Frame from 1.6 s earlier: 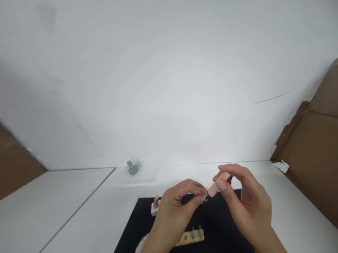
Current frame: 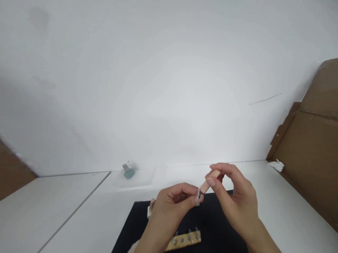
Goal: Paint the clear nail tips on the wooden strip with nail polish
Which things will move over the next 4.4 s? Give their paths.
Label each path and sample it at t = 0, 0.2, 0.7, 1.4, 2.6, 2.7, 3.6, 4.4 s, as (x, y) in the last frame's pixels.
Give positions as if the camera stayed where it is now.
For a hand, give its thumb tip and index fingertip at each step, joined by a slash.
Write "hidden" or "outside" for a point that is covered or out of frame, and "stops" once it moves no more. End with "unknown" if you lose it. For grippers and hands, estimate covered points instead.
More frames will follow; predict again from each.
pink nail polish brush cap: (209, 181) (217, 175) (217, 174) (215, 178) (214, 176) (214, 179) (212, 182) (219, 171)
left hand: (203, 195)/(201, 197) (202, 197)/(199, 197) (201, 195)/(200, 195) (201, 195)/(200, 196) (199, 196)/(200, 200) (200, 195)/(201, 199) (201, 196)/(198, 196) (198, 200)/(198, 203)
right hand: (211, 175)/(210, 170) (218, 168)/(219, 164) (218, 171)/(219, 165) (214, 173)/(215, 168) (213, 172)/(215, 168) (213, 173)/(214, 170) (212, 177)/(214, 171) (219, 166)/(221, 163)

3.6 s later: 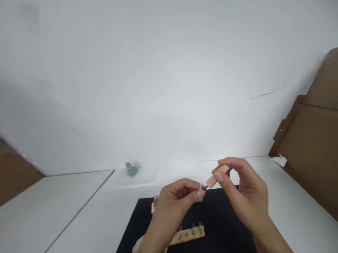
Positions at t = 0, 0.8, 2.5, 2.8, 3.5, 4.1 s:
pink nail polish brush cap: (217, 176) (222, 166) (224, 165) stops
clear nail tip on peg: (201, 190) (201, 194) hidden (184, 234) (181, 232) (180, 232)
right hand: (216, 171)/(218, 165) (222, 160)/(224, 157) (226, 159)/(229, 154) stops

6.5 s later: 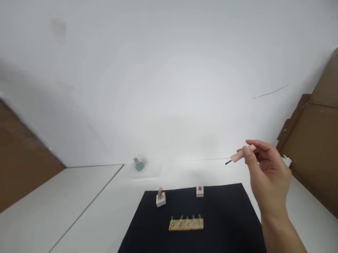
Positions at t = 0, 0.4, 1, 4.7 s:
pink nail polish brush cap: (242, 153) (234, 157) (238, 156) (200, 181)
right hand: (244, 147)/(247, 143) (235, 148)/(238, 145) (240, 148)/(242, 144) (202, 179)/(198, 180)

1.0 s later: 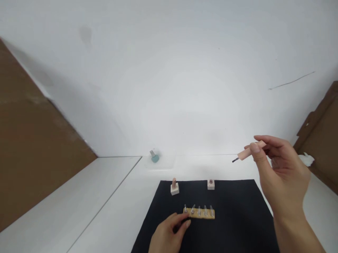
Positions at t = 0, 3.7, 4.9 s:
pink nail polish brush cap: (250, 150) (210, 175) (220, 175)
clear nail tip on peg: (193, 209) hidden (177, 206)
right hand: (252, 142)/(255, 139) (212, 173)/(208, 174) (221, 171)/(220, 172)

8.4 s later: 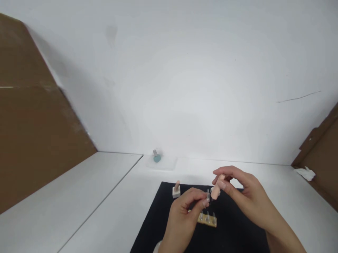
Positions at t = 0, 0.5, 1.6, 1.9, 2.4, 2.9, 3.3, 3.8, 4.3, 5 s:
pink nail polish brush cap: (218, 187) (217, 183) (218, 190) (222, 178) (218, 183) (217, 188) (219, 184) (219, 180) (218, 184) (221, 178)
clear nail tip on peg: (208, 197) (211, 201) (212, 204) (212, 203) (213, 204) (213, 205) (211, 202) (211, 202) (212, 201) (214, 204)
left hand: (207, 198)/(210, 204) (210, 202)/(213, 207) (210, 203)/(215, 209) (211, 205)/(216, 210) (211, 205)/(216, 210) (211, 205)/(216, 210) (211, 204)/(213, 209) (215, 205)/(213, 209) (216, 206)/(214, 209) (214, 207)/(216, 212)
right hand: (218, 179)/(212, 176) (218, 176)/(213, 172) (216, 180)/(212, 178) (221, 173)/(218, 169) (218, 177)/(214, 173) (215, 181)/(211, 178) (219, 178)/(215, 174) (219, 175)/(215, 172) (218, 177)/(214, 174) (221, 172)/(217, 170)

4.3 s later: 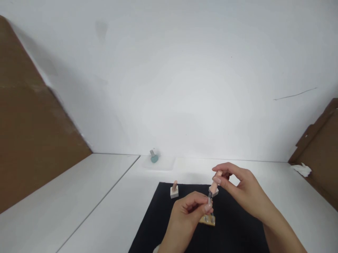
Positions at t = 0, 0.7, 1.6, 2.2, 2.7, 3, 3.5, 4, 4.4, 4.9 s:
pink nail polish brush cap: (215, 183) (218, 176) (216, 188) (215, 188) (216, 188) (221, 173) (231, 165) (234, 166) (234, 166) (231, 167)
clear nail tip on peg: (210, 200) (211, 203) (212, 206) (212, 206) (213, 205) (212, 204) (193, 214) (194, 216) (193, 213) (193, 213)
left hand: (214, 205)/(211, 208) (212, 206)/(214, 211) (211, 205)/(214, 210) (212, 205)/(215, 210) (212, 206)/(215, 210) (210, 206)/(213, 210) (194, 216)/(195, 221) (194, 217)/(197, 219) (191, 215)/(195, 213) (189, 215)/(195, 212)
right hand: (215, 176)/(211, 173) (218, 171)/(214, 169) (214, 181)/(210, 179) (213, 181)/(209, 180) (214, 181)/(211, 179) (220, 168)/(218, 166) (232, 160)/(231, 158) (236, 161)/(235, 158) (236, 161)/(235, 158) (232, 162)/(230, 159)

